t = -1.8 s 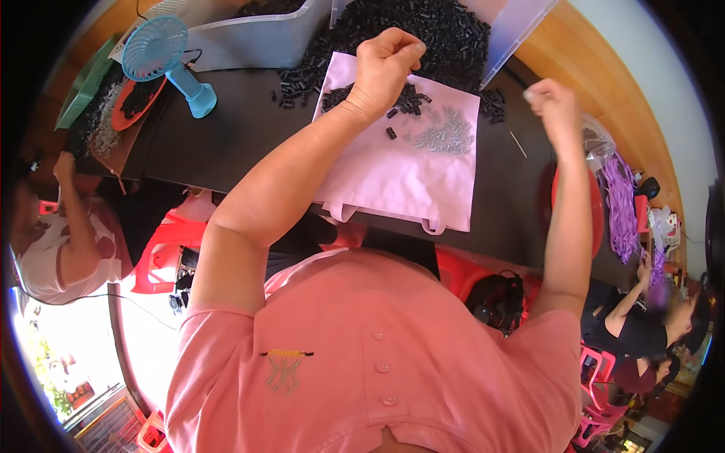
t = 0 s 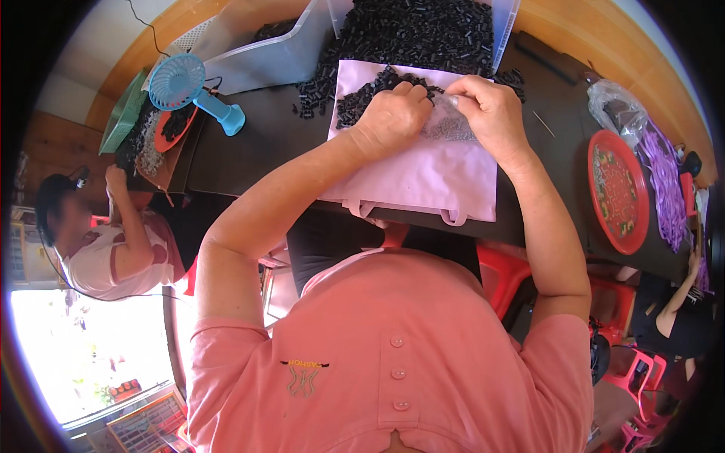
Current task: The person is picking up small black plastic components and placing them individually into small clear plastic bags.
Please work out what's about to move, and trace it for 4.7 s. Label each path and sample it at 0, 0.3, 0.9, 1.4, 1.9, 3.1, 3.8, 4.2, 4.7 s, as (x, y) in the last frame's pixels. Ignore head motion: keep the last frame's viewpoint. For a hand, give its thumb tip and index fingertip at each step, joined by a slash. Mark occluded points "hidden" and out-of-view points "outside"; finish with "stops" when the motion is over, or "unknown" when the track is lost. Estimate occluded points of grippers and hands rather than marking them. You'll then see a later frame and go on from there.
small black plastic component: hidden hidden hidden (436, 83) (419, 103) (444, 92) (433, 85) (437, 88) (440, 93)
left hand: (417, 117)/(418, 114) (420, 117)/(426, 112) (431, 116)/(435, 110) (435, 77)/(436, 86) (410, 107)/(416, 109) (448, 107)/(446, 100) (434, 88)/(435, 81) (437, 98)/(437, 92) (438, 100)/(440, 96)
right hand: (459, 97)/(452, 93) (461, 95)/(454, 91) (465, 92)/(458, 85) (448, 92)/(440, 76) (439, 100)/(437, 93) (455, 90)/(454, 85) (447, 94)/(448, 89) (456, 90)/(455, 85) (450, 98)/(443, 84)

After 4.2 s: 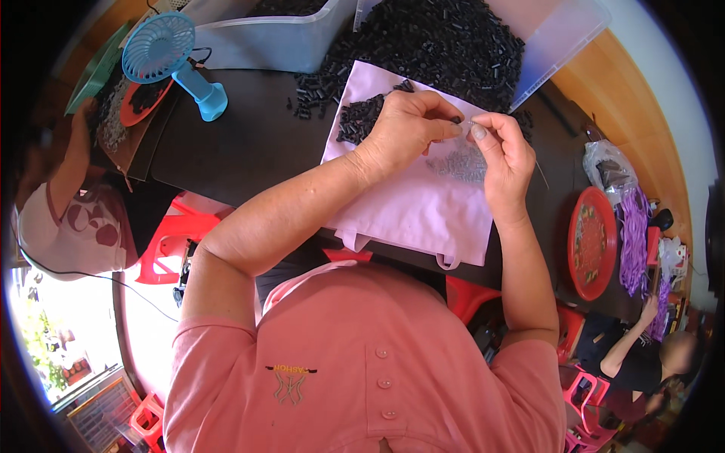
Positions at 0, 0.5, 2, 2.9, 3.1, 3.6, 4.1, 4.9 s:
small black plastic component: (457, 120) (459, 127) (453, 105) (456, 110) (454, 108) (456, 113) (451, 117) (460, 121)
left hand: (454, 132)/(455, 123) (455, 132)/(456, 127) (447, 106)/(450, 103) (451, 119)/(452, 115) (453, 119)/(451, 115) (453, 122)/(450, 118) (447, 125)/(447, 123) (448, 105)/(454, 117)
right hand: (477, 129)/(477, 124) (469, 136)/(468, 121) (468, 108)/(462, 95) (466, 111)/(462, 100) (464, 113)/(460, 103) (464, 115)/(461, 110) (458, 119)/(457, 113) (451, 126)/(465, 116)

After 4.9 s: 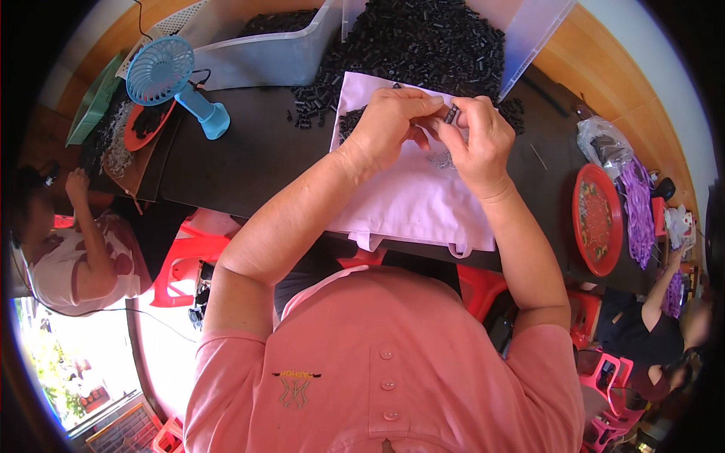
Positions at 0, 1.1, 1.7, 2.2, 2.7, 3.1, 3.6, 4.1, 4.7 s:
blue portable fan: (179, 89) (179, 89) (171, 106) (167, 119) (167, 108) (170, 105) (169, 98) (179, 93) (179, 90)
left hand: (437, 100)/(445, 111) (256, 84)/(245, 79) (208, 112)/(194, 112) (206, 126)/(193, 127) (209, 127)/(189, 125) (211, 124)/(188, 122) (212, 121)/(190, 118) (218, 120)/(197, 114) (213, 122)/(195, 115)
right hand: (443, 120)/(455, 108) (434, 123)/(441, 99) (430, 132)/(429, 123) (428, 130)/(426, 123) (433, 113)/(432, 105) (434, 102)/(438, 98) (442, 92)/(446, 88) (475, 124)/(478, 120) (501, 132)/(504, 129)

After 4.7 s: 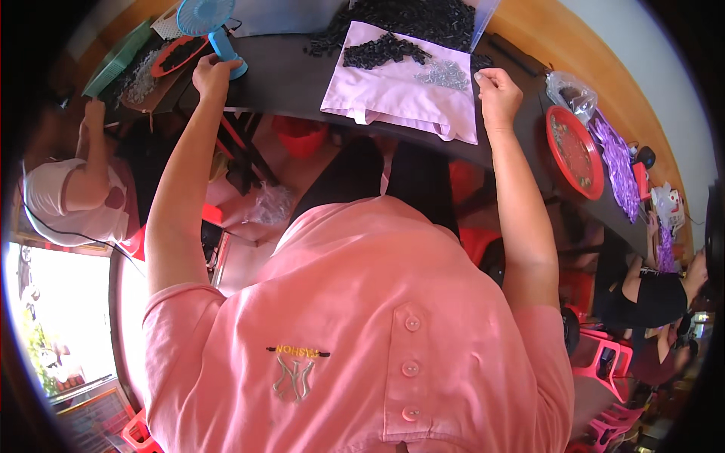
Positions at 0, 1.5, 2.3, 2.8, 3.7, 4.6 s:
blue portable fan: (215, 33) (206, 46) (216, 30) stops
left hand: (238, 61)/(222, 57) (223, 80)/(212, 65) (276, 72)/(275, 56) (410, 82)/(411, 78) (404, 79)/(405, 73) (405, 78)/(405, 72)
right hand: (476, 77)/(478, 76) (436, 75)/(426, 68) (432, 75)/(426, 69) (437, 54)/(437, 50) (436, 61)/(436, 57) (436, 64)/(434, 59)

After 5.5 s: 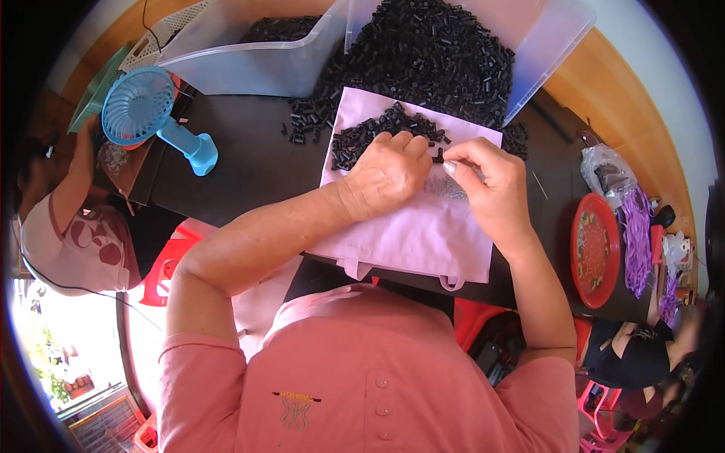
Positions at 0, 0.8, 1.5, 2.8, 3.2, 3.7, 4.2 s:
left hand: (414, 177)/(413, 171) (421, 182)/(416, 177) (425, 176)/(426, 168) (429, 171)/(433, 163) (436, 157)/(440, 147) (435, 158)/(437, 149) (434, 167)/(434, 157)
right hand: (455, 165)/(453, 158) (456, 165)/(456, 159) (461, 157)/(461, 152) (446, 162)/(441, 175) (455, 149)/(446, 158) (470, 148)/(456, 159) (460, 152)/(447, 162)

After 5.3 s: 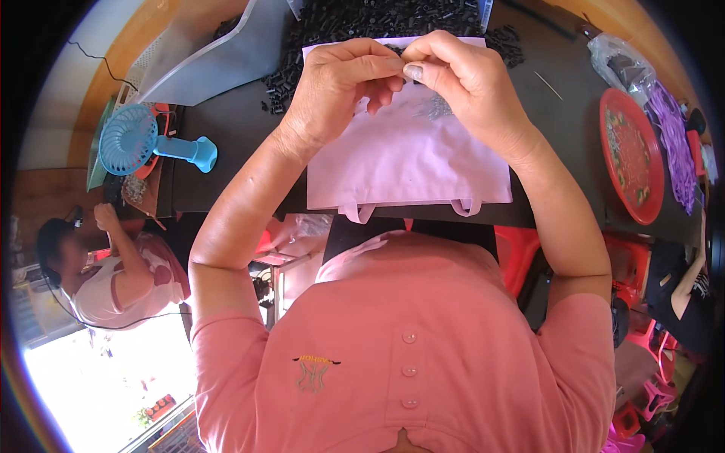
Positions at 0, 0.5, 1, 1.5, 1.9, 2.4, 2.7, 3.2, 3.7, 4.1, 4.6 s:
small black plastic component: hidden hidden hidden (405, 59) (408, 45) (410, 46) (415, 53) (425, 58) (426, 66) (421, 54) hidden
left hand: (392, 59)/(404, 69) (422, 71)/(417, 66) (396, 63)/(396, 63) (391, 48)/(393, 50) (403, 47)/(416, 42) (403, 47)/(420, 45) (408, 54)/(427, 49) (417, 56)/(427, 55) (424, 66)/(429, 66) (412, 52)/(422, 53) (376, 34)/(378, 33)
right hand: (415, 68)/(417, 63) (449, 41)/(446, 39) (443, 71)/(437, 67) (441, 92)/(434, 89) (446, 83)/(438, 80) (444, 76)/(438, 69) (443, 49)/(441, 51) (437, 53)/(430, 49) (433, 60)/(425, 49) (429, 63)/(425, 46) (449, 59)/(439, 50)

